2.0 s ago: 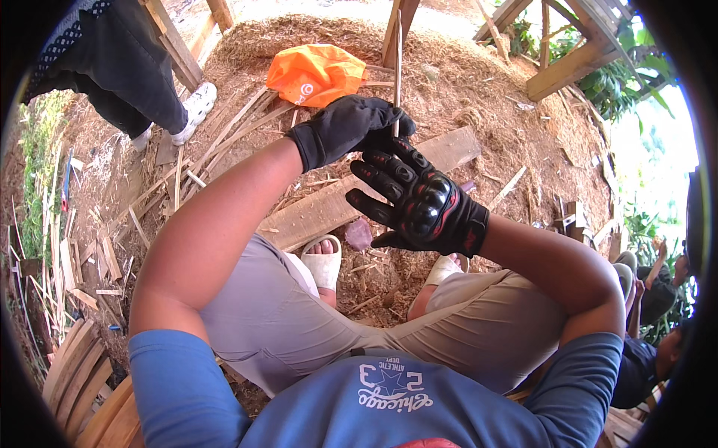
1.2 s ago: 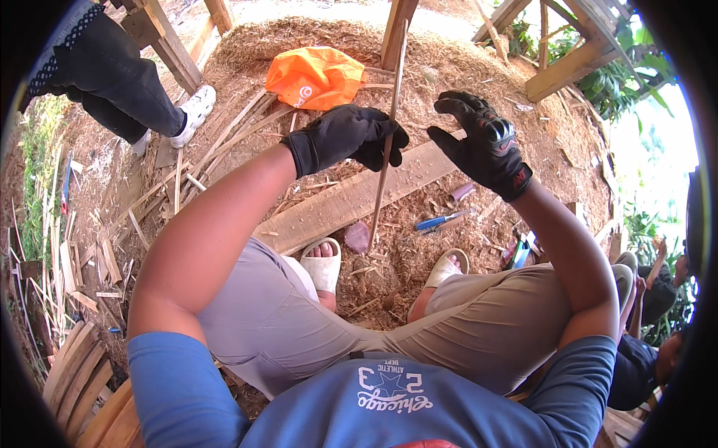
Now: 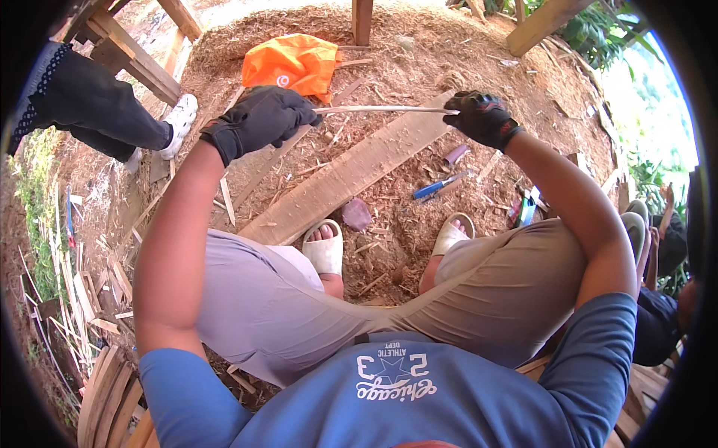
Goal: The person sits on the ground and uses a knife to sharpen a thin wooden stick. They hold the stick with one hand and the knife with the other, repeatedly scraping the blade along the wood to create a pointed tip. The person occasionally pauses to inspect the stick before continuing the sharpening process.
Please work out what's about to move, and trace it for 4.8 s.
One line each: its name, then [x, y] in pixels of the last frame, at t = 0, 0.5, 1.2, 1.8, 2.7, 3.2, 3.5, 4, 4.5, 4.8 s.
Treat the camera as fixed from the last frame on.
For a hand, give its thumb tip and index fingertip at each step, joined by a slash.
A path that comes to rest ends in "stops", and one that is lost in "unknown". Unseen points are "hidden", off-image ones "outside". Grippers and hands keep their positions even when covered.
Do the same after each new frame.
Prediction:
thin wooden stick: [359, 109] [338, 132] [367, 109] [357, 117] [349, 136] [306, 268] [239, 350] [293, 213] [333, 183] [351, 181]
left hand: [312, 110]/[312, 123] [324, 133]/[314, 133] [359, 100]/[348, 104] [346, 110]/[331, 113] [281, 153]/[279, 157] [172, 332]/[189, 307] [161, 395]/[167, 365] [219, 270]/[226, 262] [315, 202]/[307, 203] [343, 204]/[333, 206]
right hand: [449, 118]/[451, 109] [481, 156]/[484, 150] [457, 190]/[457, 190] [465, 205]/[468, 200] [487, 277]/[493, 275] [461, 292]/[468, 288] [447, 290]/[455, 284] [464, 299]/[478, 291] [522, 283]/[520, 285] [452, 210]/[452, 208]

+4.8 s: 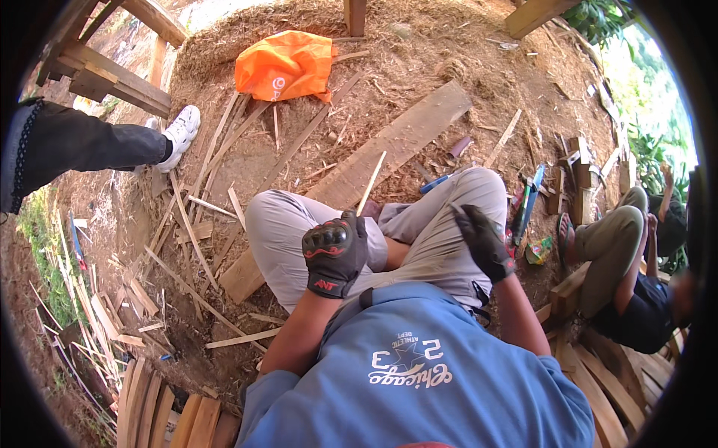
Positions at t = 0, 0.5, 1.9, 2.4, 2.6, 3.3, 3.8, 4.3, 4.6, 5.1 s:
thin wooden stick: [366, 196] [379, 190] [388, 191] [387, 191] [384, 191] [371, 190] [395, 180] [398, 186] [395, 192] [397, 198]
small knife with a brown handle: hidden [380, 199] [396, 184] [391, 194] [388, 193] [392, 176] [395, 194] [399, 200] [387, 203] [390, 204]
left hand: [360, 220]/[350, 221] [379, 215]/[369, 211] [387, 220]/[380, 216] [388, 215]/[380, 212] [383, 215]/[375, 216] [367, 203]/[356, 202] [396, 201]/[391, 195] [427, 222]/[423, 220] [418, 223]/[413, 227] [430, 234]/[420, 236]
right hand: [461, 216]/[460, 211] [402, 213]/[393, 202] [405, 186]/[403, 188] [407, 197]/[399, 194] [403, 199]/[396, 195] [400, 186]/[402, 189] [404, 203]/[402, 201] [400, 209]/[399, 205] [394, 213]/[397, 212] [399, 206]/[404, 210]

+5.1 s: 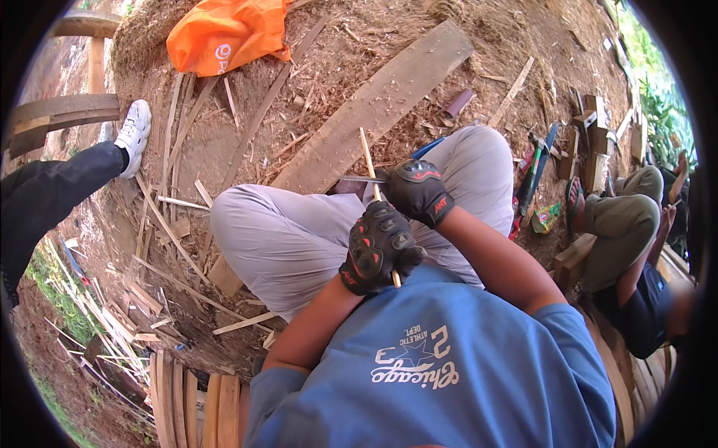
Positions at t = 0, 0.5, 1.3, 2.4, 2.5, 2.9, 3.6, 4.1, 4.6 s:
small knife with a brown handle: [375, 180] [375, 170] [379, 168] [391, 181] [390, 182] [382, 180] [386, 161] [385, 153] [382, 141]
left hand: [421, 248]/[409, 249] [422, 251]/[407, 252] [423, 249]/[410, 250] [427, 246]/[413, 235] [427, 246]/[411, 234] [414, 246]/[402, 236] [419, 243]/[406, 235] stops
right hand: [385, 186]/[392, 188] [381, 174]/[388, 178] [384, 168]/[393, 175] [400, 193]/[401, 184] [397, 198]/[399, 180] [385, 181]/[389, 176] [388, 161]/[395, 163] [387, 154]/[395, 159] [387, 141]/[400, 150]

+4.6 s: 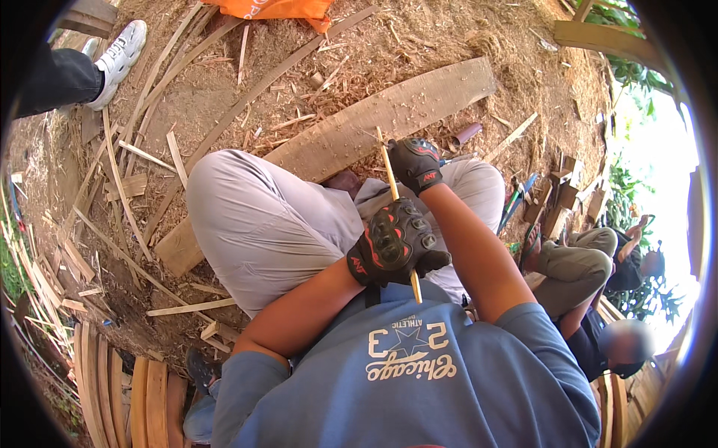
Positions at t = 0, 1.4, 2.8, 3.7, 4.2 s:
small knife with a brown handle: [387, 146] [391, 146] [386, 145] [386, 127] [383, 142]
left hand: [436, 261]/[422, 249] [452, 248]/[430, 235] [426, 217]/[419, 219] [420, 205]/[416, 208] [414, 199]/[412, 199]
right hand: [393, 147]/[401, 160] [402, 145]/[413, 151] [388, 145]/[392, 156] [376, 159]/[380, 160] [394, 155]/[395, 156]

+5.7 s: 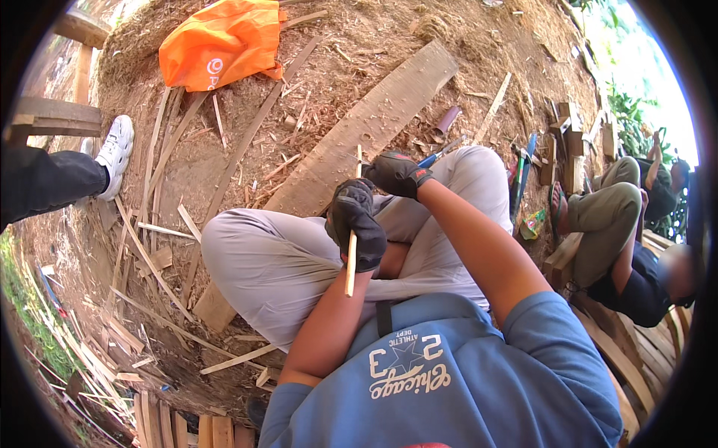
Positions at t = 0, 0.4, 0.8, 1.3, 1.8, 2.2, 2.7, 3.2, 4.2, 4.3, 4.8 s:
thin wooden stick: [355, 218] [343, 217] [337, 219] [330, 216] [317, 214] [318, 213] [318, 211] [316, 208] [395, 213] [393, 212] [384, 204]
small knife with a brown handle: [363, 164] [366, 161] [364, 161] [361, 159] [355, 163] [356, 164] [360, 159] [404, 149] [422, 167] [411, 166] [376, 166]
left hand: [345, 197]/[365, 198] [319, 200]/[353, 198] [310, 200]/[344, 199] [296, 201]/[334, 205] [288, 191]/[318, 206] [287, 195]/[318, 204] [296, 191]/[320, 204] [285, 187]/[313, 200] [451, 266]/[433, 257] [448, 272]/[431, 255] [440, 270]/[426, 247]
right hand: [372, 176]/[377, 176] [376, 173]/[379, 174] [374, 176]/[377, 177] [370, 173]/[374, 175] [364, 178]/[367, 178] [367, 178]/[369, 181] [367, 176]/[369, 174] [382, 153]/[378, 169] [410, 177]/[406, 195] [412, 179]/[413, 197] [384, 168]/[394, 182]

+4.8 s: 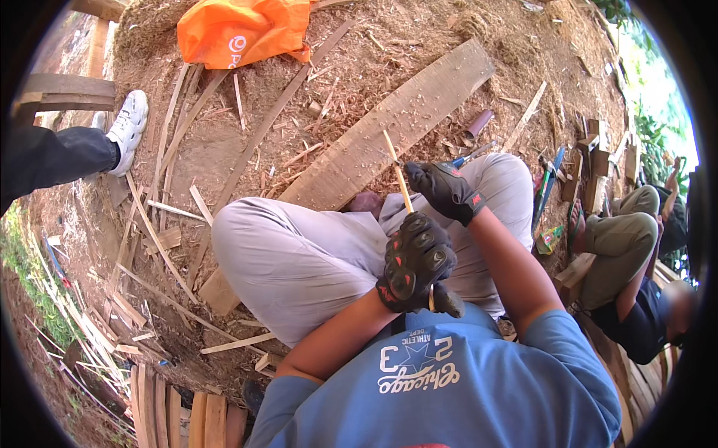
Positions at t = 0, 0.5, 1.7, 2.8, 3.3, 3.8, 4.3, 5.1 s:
thin wooden stick: [411, 213] [408, 209] [406, 211] [407, 209] [402, 209] [403, 208] [385, 204] [389, 210]
small knife with a brown handle: [402, 165] [401, 159] [400, 166] [391, 159] [390, 164] [390, 147] [381, 155] [383, 147]
left hand: [459, 289]/[448, 263] [461, 280]/[451, 262] [452, 294]/[447, 266] [448, 265]/[437, 261] [445, 291]/[433, 266] [438, 265]/[424, 259] [350, 272]/[378, 246] [406, 238]/[405, 238]
right hand: [410, 168]/[419, 184] [405, 164]/[406, 169] [404, 171]/[401, 169] [397, 164]/[395, 168] [394, 165]/[393, 169] [394, 151]/[403, 164] [388, 162]/[376, 192] [385, 163]/[389, 186]

